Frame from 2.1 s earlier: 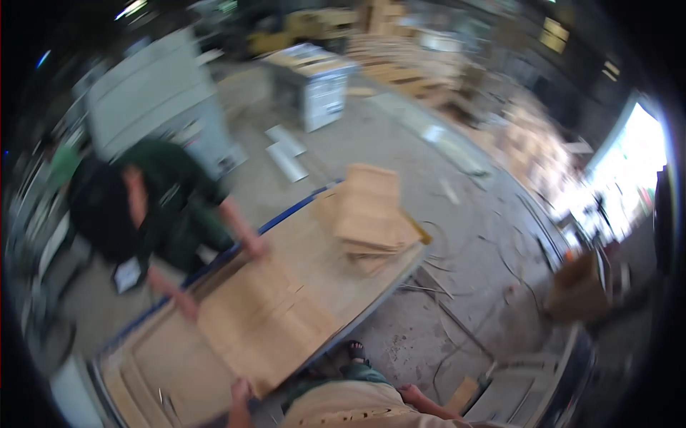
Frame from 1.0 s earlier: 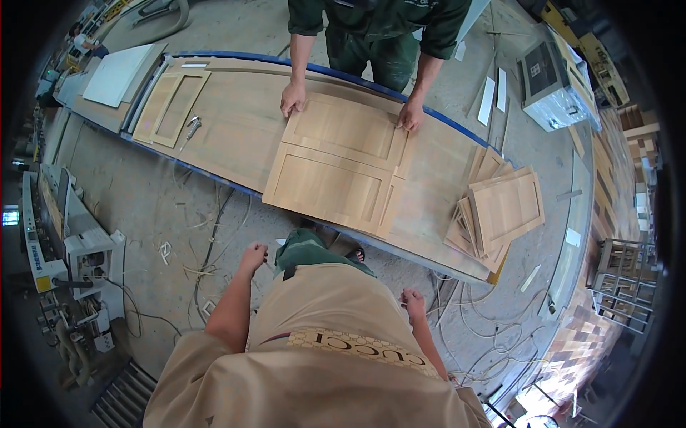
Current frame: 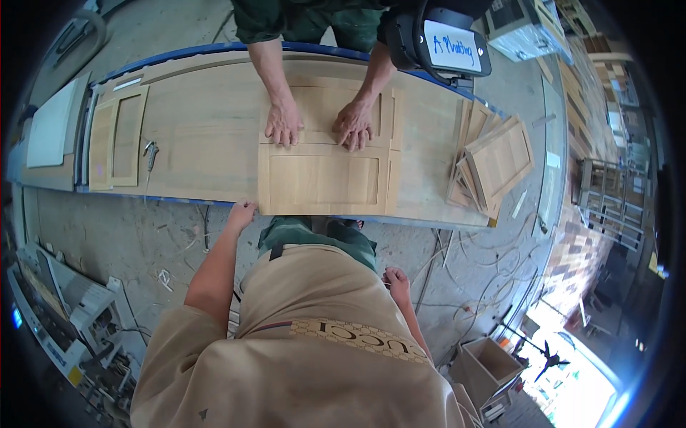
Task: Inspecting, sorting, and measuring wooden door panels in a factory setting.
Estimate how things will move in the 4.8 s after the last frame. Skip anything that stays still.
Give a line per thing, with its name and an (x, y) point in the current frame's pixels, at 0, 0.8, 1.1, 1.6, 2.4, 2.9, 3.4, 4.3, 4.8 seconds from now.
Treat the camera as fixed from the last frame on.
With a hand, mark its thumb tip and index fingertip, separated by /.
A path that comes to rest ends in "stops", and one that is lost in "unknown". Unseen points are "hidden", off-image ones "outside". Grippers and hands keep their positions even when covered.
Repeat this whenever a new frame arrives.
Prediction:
light wooden door panel: (324, 180) (325, 176) (326, 177) (326, 177) (326, 178) (327, 176) (327, 179) (341, 172) (334, 166)
left hand: (255, 205)/(254, 209) (266, 188)/(254, 178) (270, 188)/(255, 178) (271, 187)/(256, 176) (270, 186)/(257, 175) (277, 180)/(267, 166) (297, 162)/(302, 147) (294, 172)/(300, 167) (290, 168)/(292, 162)
right hand: (389, 270)/(385, 269) (386, 278)/(382, 279) (388, 280)/(384, 281) (386, 282)/(383, 282) (386, 281)/(383, 281) (387, 278)/(383, 279) (381, 302)/(378, 301) (314, 210)/(320, 170) (379, 199)/(397, 168)

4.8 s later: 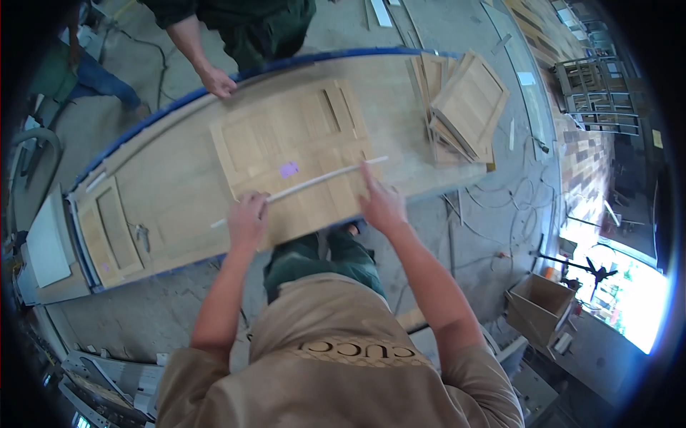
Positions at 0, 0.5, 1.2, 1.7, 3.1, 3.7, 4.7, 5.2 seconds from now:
light wooden door panel: (305, 189) (305, 191) (298, 182) (301, 186) (307, 204) (313, 199) (318, 204) (317, 230)
wooden door panel with purple sticker: (316, 203) (316, 203) (316, 203) (316, 203) (316, 203) (316, 203) (364, 170) (378, 187)
left hand: (268, 207)/(268, 201) (274, 204)/(274, 198) (271, 194)/(270, 191) (272, 198)/(271, 194) (260, 209)/(241, 203) (265, 229)/(253, 229) (264, 206)/(245, 214) (241, 215)/(243, 218)
right hand: (364, 201)/(369, 165) (406, 229)/(425, 214) (395, 258)/(396, 253) (396, 255)/(395, 250) (404, 271)/(403, 265) (392, 247)/(393, 240) (375, 177)/(386, 177) (376, 201)/(381, 205)

